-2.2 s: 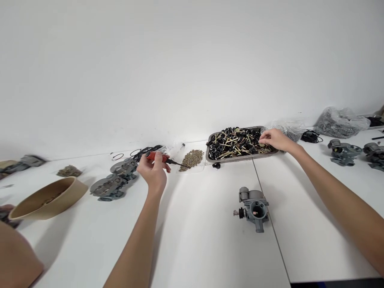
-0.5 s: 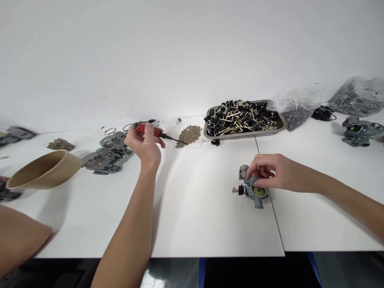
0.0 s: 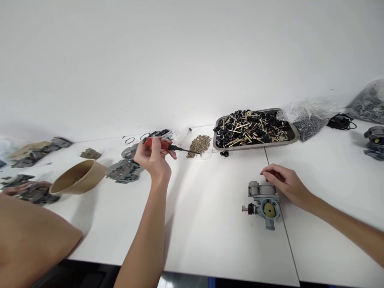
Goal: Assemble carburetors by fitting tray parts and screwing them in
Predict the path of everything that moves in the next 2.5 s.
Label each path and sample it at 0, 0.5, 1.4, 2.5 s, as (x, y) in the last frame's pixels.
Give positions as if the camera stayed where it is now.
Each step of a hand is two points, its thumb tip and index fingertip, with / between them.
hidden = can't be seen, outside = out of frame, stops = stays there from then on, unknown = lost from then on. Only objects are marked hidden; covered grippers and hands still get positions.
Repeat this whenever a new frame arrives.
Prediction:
red-handled screwdriver: (169, 146) (178, 148) (223, 160) (223, 161)
left hand: (158, 135)/(162, 141) (169, 137)/(170, 142) (210, 149)/(215, 152) (210, 151)/(215, 152)
right hand: (263, 173)/(262, 178) (263, 173)/(262, 177) (256, 181)/(255, 174) (260, 175)/(259, 170)

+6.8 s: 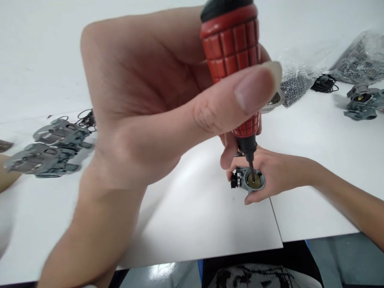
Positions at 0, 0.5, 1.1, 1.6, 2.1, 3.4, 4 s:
red-handled screwdriver: hidden (265, 115) (270, 128) (272, 132) (273, 132) (281, 135) (274, 142)
grey metal carburetor: (250, 178) (251, 179) (259, 194) stops
round brass plate: (254, 182) (255, 183) (264, 199) stops
right hand: (247, 203)/(231, 182) (247, 205)/(232, 183) (272, 183)/(241, 142) unknown

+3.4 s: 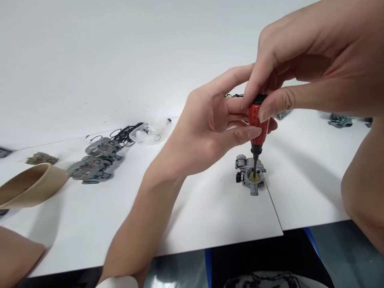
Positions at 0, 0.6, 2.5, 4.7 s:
red-handled screwdriver: (257, 136) (254, 139) (228, 154) (228, 154)
left hand: (266, 136)/(282, 100) (279, 135)/(260, 109) unknown

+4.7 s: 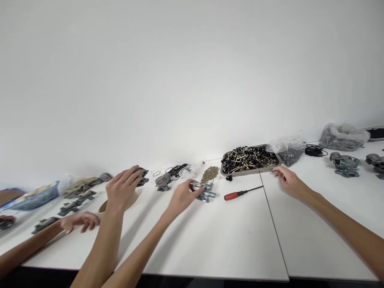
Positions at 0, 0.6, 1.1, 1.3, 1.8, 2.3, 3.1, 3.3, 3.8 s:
brass shaft with black lever: hidden hidden hidden hidden hidden hidden (234, 156) (230, 161) (221, 170)
right hand: (281, 176)/(272, 172) (277, 170)/(271, 168) (243, 156)/(241, 155) (244, 156)/(242, 157) (234, 153)/(232, 153) (230, 160)/(228, 163) (231, 158)/(228, 152) (230, 163)/(224, 154) (223, 176)/(217, 169)

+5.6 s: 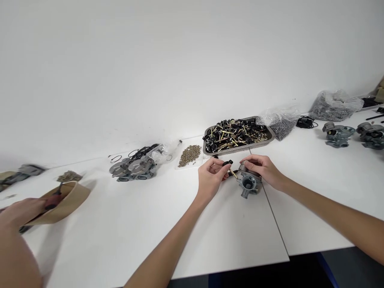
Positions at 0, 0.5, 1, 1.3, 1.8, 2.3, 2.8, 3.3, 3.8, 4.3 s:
red-handled screwdriver: (234, 172) (234, 172) (234, 172) (234, 172) (234, 172) (234, 172) (234, 172) (234, 172) (229, 175) (190, 146)
grey metal carburetor: (249, 180) (249, 177) (249, 177) (250, 178) (251, 180) (250, 180) (251, 181) (250, 182) (251, 189) (250, 193)
brass shaft with black lever: (231, 170) (232, 170) (239, 174) (238, 175) (240, 177) (239, 177) (239, 177) (239, 179) (241, 191) (241, 197)
left hand: (233, 164)/(224, 167) (233, 163)/(223, 167) (240, 168)/(233, 176) (240, 170)/(235, 176) (241, 172)/(237, 182) (239, 179)/(237, 177) (238, 178)/(235, 177) (231, 184)/(242, 183) (227, 173)/(227, 165) (191, 148)/(188, 145)
right hand: (243, 163)/(241, 164) (243, 160)/(241, 163) (244, 160)/(243, 163) (243, 161)/(241, 164) (242, 162)/(240, 165) (242, 163)/(240, 165) (242, 163)/(240, 165) (242, 163)/(240, 166) (238, 173)/(234, 173) (238, 166)/(233, 178)

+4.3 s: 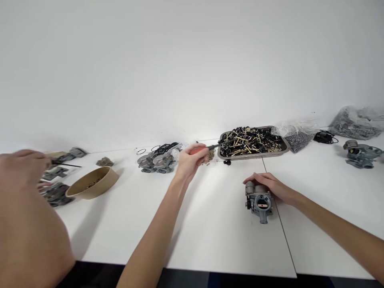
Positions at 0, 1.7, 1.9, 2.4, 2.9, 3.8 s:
red-handled screwdriver: (207, 149) (180, 157) (179, 157) (179, 158) (178, 158) (181, 157)
round brass plate: hidden hidden hidden hidden (268, 148) (264, 202)
left hand: (210, 151)/(206, 148) (178, 152)/(176, 156) (177, 152)/(175, 156) (177, 153)/(174, 158) (176, 152)/(174, 156) (178, 152)/(178, 155)
right hand: (251, 173)/(244, 184) (276, 151)/(280, 152) (278, 152)/(278, 153) (275, 148)/(276, 150) (265, 148)/(261, 147) (260, 198)/(257, 200)

